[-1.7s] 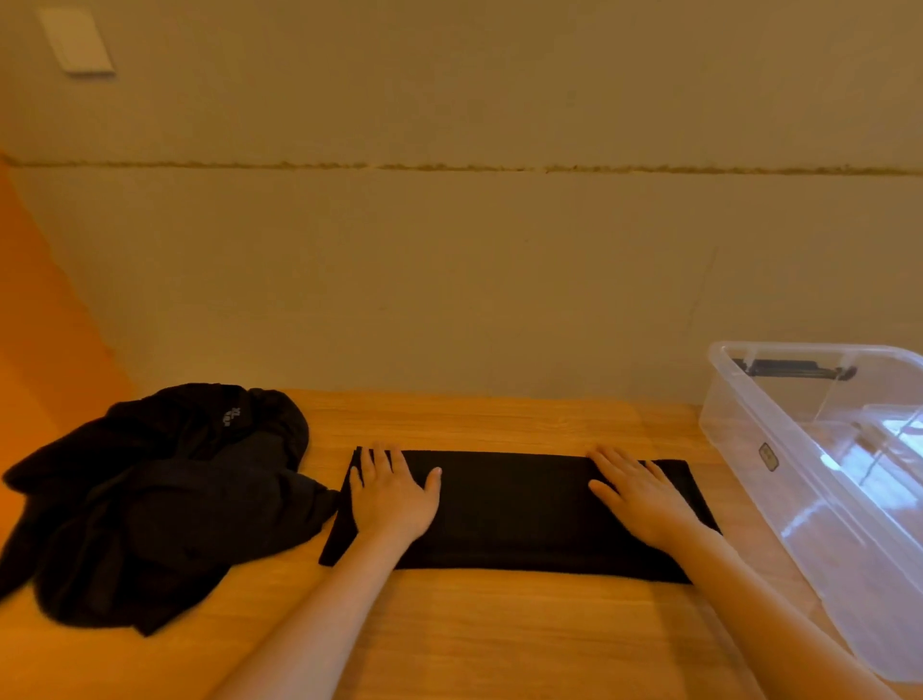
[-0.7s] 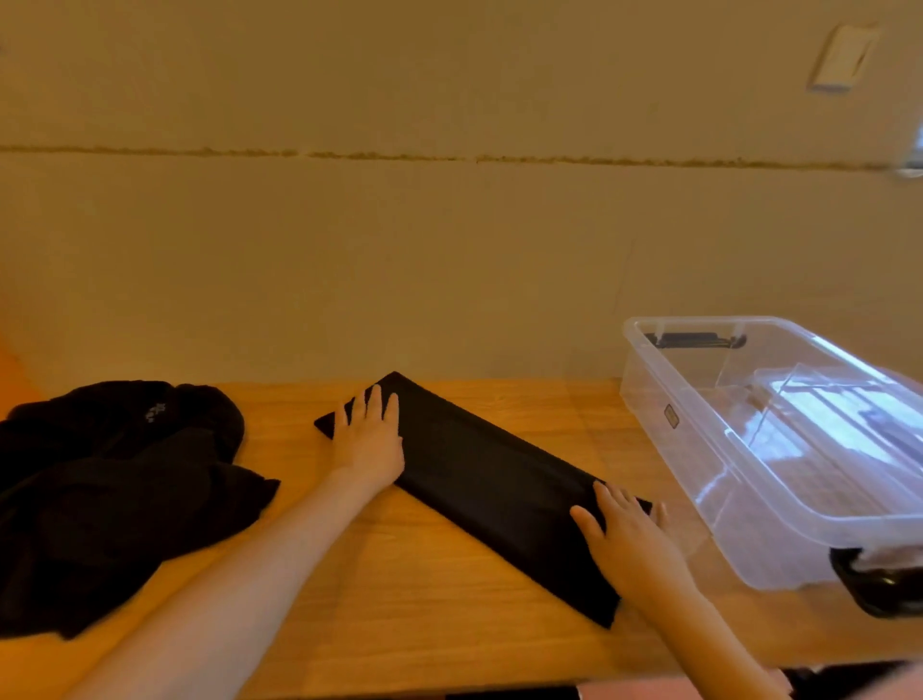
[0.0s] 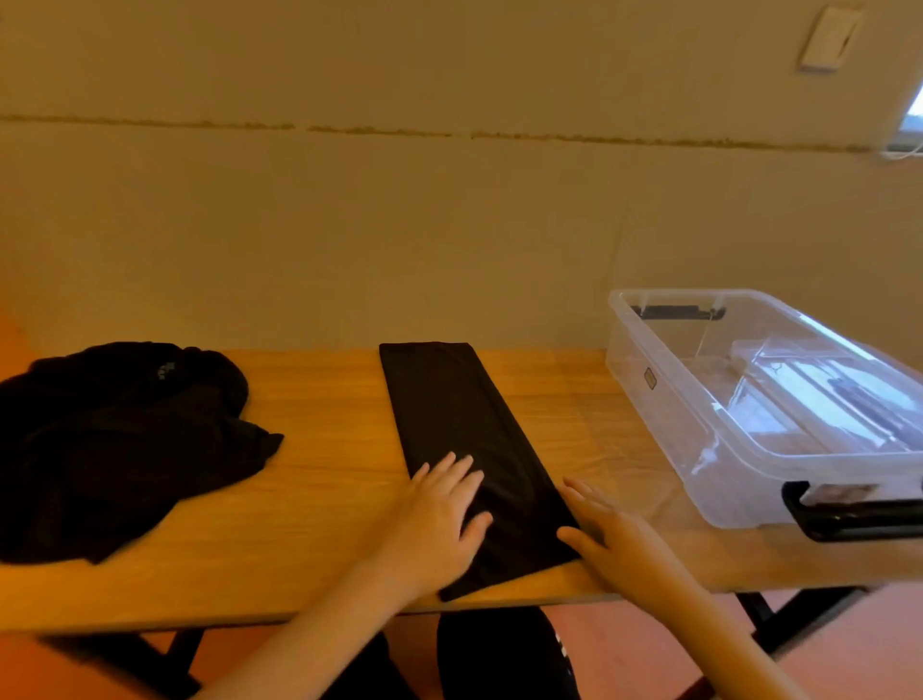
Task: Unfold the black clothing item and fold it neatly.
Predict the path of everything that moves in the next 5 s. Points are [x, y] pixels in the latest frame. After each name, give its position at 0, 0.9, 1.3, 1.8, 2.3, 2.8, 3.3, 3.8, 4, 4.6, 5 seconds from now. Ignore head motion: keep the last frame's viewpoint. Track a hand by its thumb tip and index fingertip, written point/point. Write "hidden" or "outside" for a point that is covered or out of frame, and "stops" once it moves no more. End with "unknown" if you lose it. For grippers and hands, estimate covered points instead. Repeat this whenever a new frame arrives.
black garment: [470, 445] [461, 456] [472, 478] [485, 472] [481, 481] [473, 464] [475, 465] [471, 461] [469, 458] [455, 441] [456, 433]
left hand: [489, 498]/[483, 448] [484, 600]/[484, 558] [460, 598]/[472, 582] [413, 457]/[427, 449] [416, 396]/[430, 398] [420, 383]/[421, 385] [419, 386]/[416, 375] [419, 381]/[412, 374] [418, 388]/[412, 372] [440, 424]/[431, 390] [439, 504]/[442, 438]
right hand: [553, 523]/[553, 469] [544, 568]/[534, 506] [563, 611]/[542, 594] [562, 472]/[567, 485] [540, 412]/[529, 415] [509, 386]/[509, 389] [511, 383]/[516, 392] [512, 382]/[512, 389] [515, 383]/[515, 390] [460, 427]/[464, 396] [493, 498]/[479, 438]

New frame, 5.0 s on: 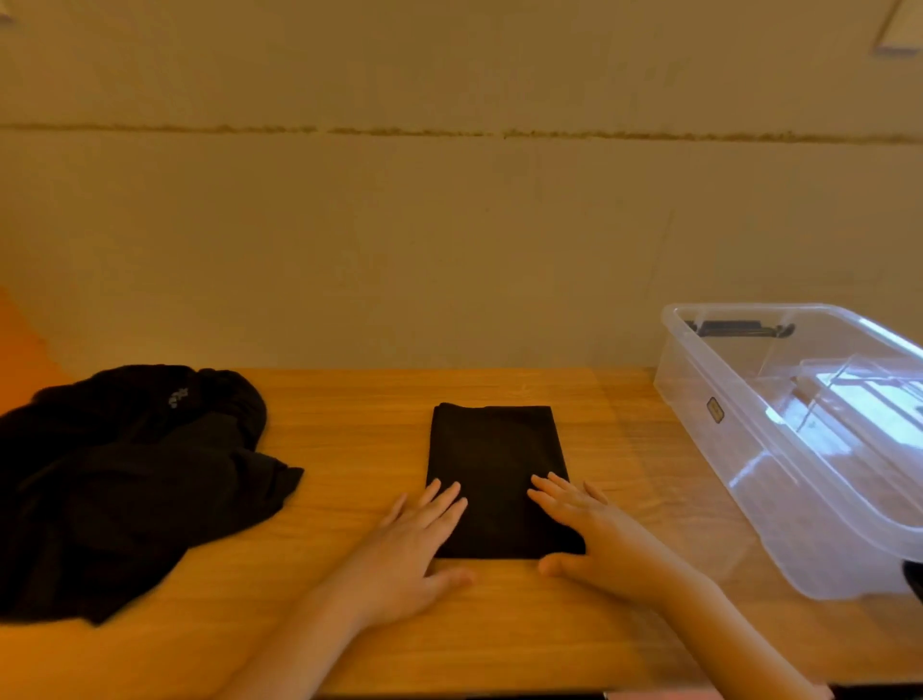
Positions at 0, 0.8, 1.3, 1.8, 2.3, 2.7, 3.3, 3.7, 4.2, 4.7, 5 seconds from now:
black garment: [498, 479] [511, 507] [511, 498] [505, 502] [503, 501] [510, 496] [632, 456] [647, 401] [646, 404] [624, 425] [611, 435]
left hand: [482, 573]/[480, 481] [459, 506]/[470, 522] [466, 519]/[469, 491] [450, 461]/[441, 469] [462, 461]/[443, 427] [466, 473]/[436, 437] [591, 469]/[570, 426] [599, 430]/[580, 397] [600, 433]/[581, 400] [616, 379]/[594, 359] [589, 386]/[586, 386]
right hand: [543, 561]/[522, 481] [571, 524]/[561, 513] [567, 464]/[561, 477] [555, 484]/[559, 465] [541, 481]/[539, 433] [541, 512]/[542, 455] [625, 521]/[608, 455] [630, 431]/[624, 396] [635, 423]/[651, 407] [647, 444]/[627, 419] [653, 440]/[670, 418]

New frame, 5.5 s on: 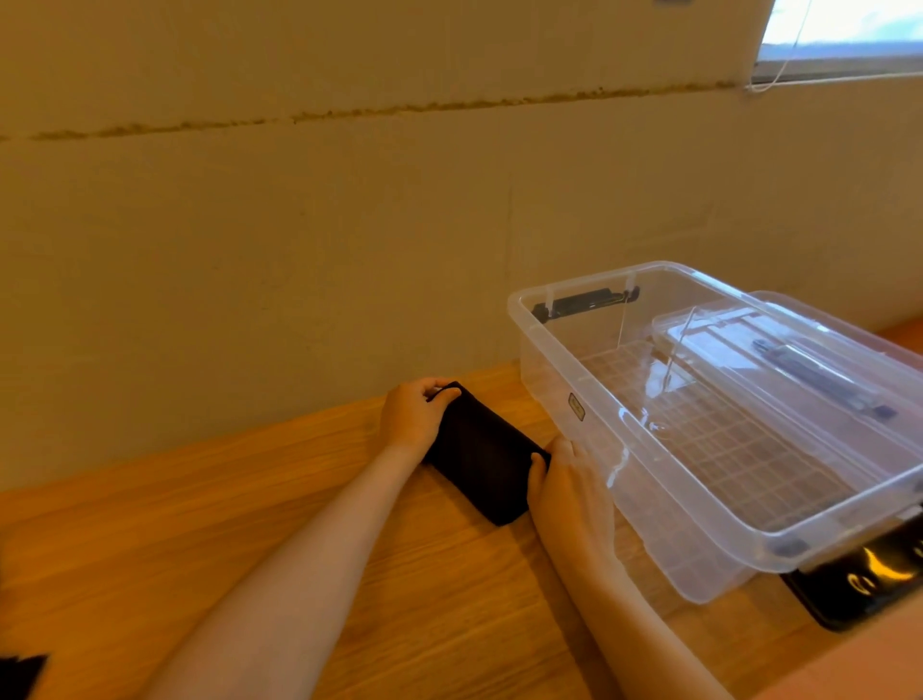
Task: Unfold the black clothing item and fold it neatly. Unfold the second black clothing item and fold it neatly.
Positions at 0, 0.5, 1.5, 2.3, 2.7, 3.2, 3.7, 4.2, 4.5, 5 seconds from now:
black garment: [486, 453] [485, 461] [475, 468] [483, 461] [486, 437] [514, 422] [509, 421] [484, 423] stops
black sleeveless shirt: [17, 675] [17, 675] [17, 675] [17, 675] [17, 675] [17, 675] [17, 675] [17, 675] [63, 642] [48, 606]
left hand: [454, 382]/[450, 379] [450, 400]/[450, 412] [436, 403]/[435, 413] [496, 455]/[470, 410] [487, 444]/[461, 400] [499, 455]/[483, 409] [499, 458]/[479, 413] outside outside outside
right hand: [538, 450]/[541, 464] [548, 449]/[544, 468] [544, 455]/[531, 451] [537, 462]/[530, 466] [505, 467]/[497, 430] [516, 458]/[527, 418] [511, 458]/[524, 422] [63, 657]/[72, 590] outside outside

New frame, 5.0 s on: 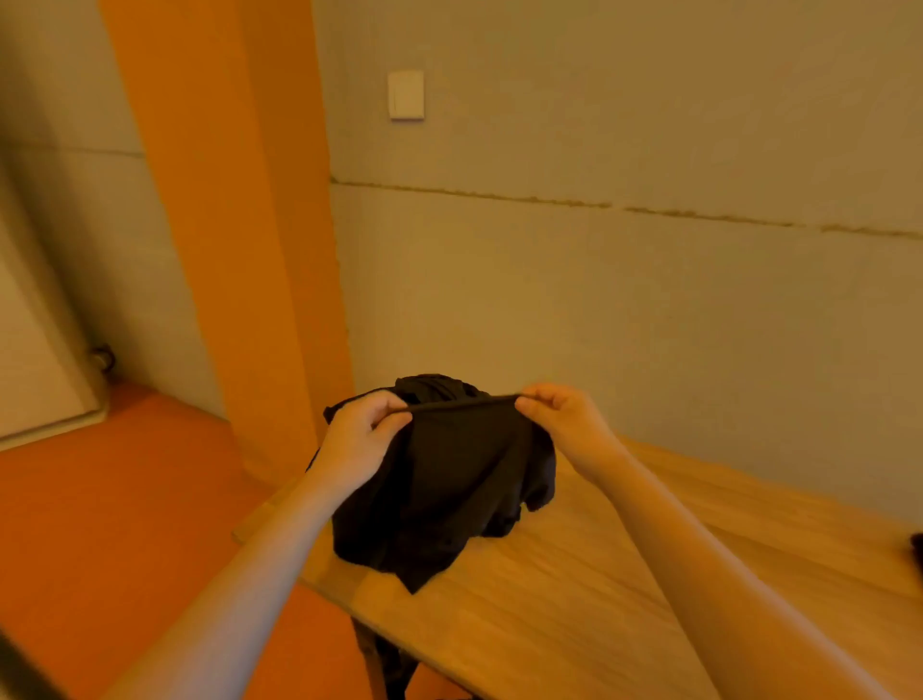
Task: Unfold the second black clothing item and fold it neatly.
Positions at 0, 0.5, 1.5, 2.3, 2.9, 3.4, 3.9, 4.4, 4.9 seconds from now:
black sleeveless shirt: [440, 476] [603, 423] [770, 427] [781, 420] [793, 459] [776, 453] [835, 500] [790, 481] [813, 474]
left hand: [409, 408]/[417, 423] [537, 336]/[547, 364] [786, 237]/[791, 254] [760, 238]/[753, 252] [920, 379]/[872, 344] [854, 294]/[835, 334] [895, 264]/[833, 316] [847, 238]/[792, 265] [815, 250]/[773, 279]
right hand: [514, 401]/[507, 411] [728, 199]/[718, 217] outside [914, 266]/outside [845, 233]/[848, 250] [898, 226]/[910, 252] [797, 359]/[817, 298] [851, 327]/[854, 333] [864, 340]/[864, 361]

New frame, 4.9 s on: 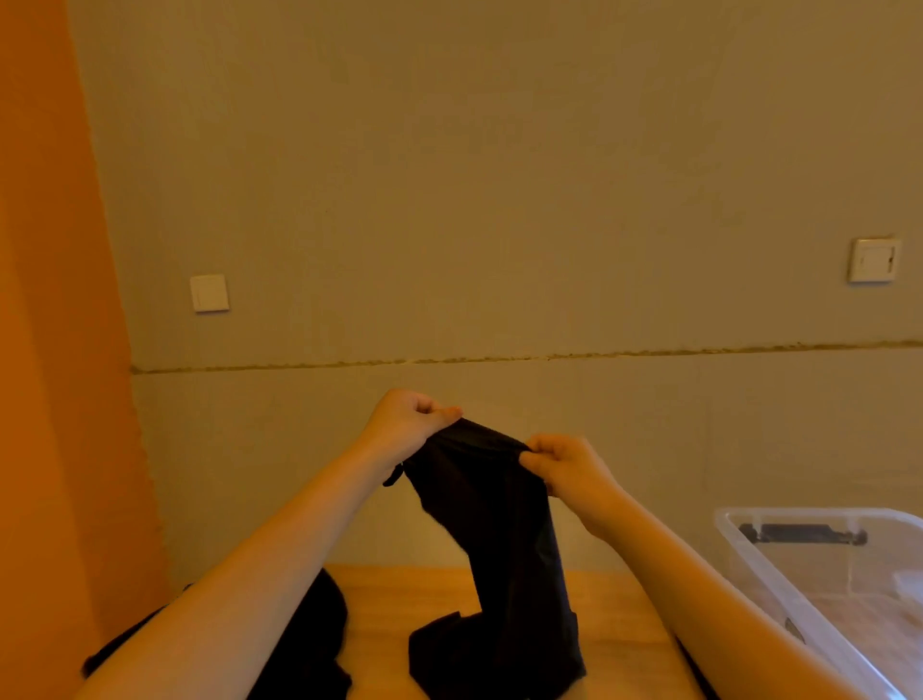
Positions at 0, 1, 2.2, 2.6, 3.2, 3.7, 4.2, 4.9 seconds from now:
black sleeveless shirt: [508, 570] [499, 541] [516, 408] [517, 414] [516, 421] [496, 410] [515, 434] [525, 453]
left hand: [467, 404]/[456, 425] [416, 420]/[402, 439] [316, 255]/[329, 259] [315, 268]/[313, 274] [312, 259]/[320, 258] [276, 203]/[287, 206] [283, 238]/[289, 240] [282, 259]/[288, 260]
right hand: [518, 456]/[516, 473] [597, 451]/[588, 459] [725, 207]/[713, 222] [714, 203]/[712, 211] [723, 213]/[715, 220] [732, 183]/[731, 190] [760, 190]/[760, 198] [776, 216]/[775, 225]

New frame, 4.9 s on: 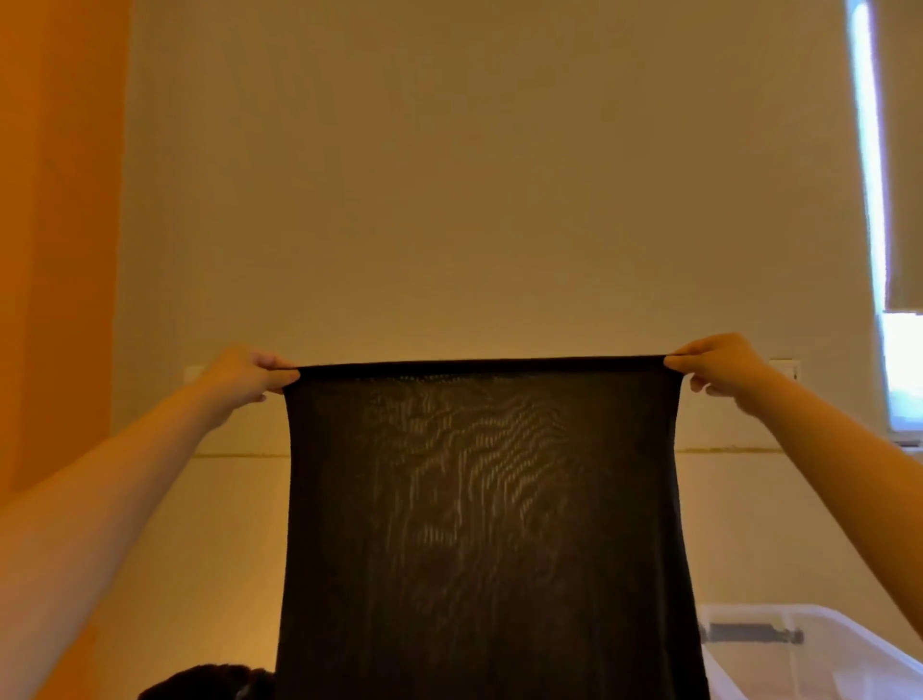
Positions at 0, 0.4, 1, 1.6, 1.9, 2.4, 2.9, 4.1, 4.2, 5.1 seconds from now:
black sleeveless shirt: [485, 541] [483, 525] [479, 520] outside outside outside outside outside outside outside
left hand: [296, 372]/[302, 374] [350, 398]/[352, 401] [303, 443]/[311, 439] outside outside outside outside [300, 663]/[312, 661] [318, 637]/[327, 638] outside
right hand: [666, 357]/[668, 363] [618, 394]/[621, 398] [674, 438]/[669, 445] outside outside outside outside [659, 656]/[653, 656] [637, 632]/[631, 634] outside

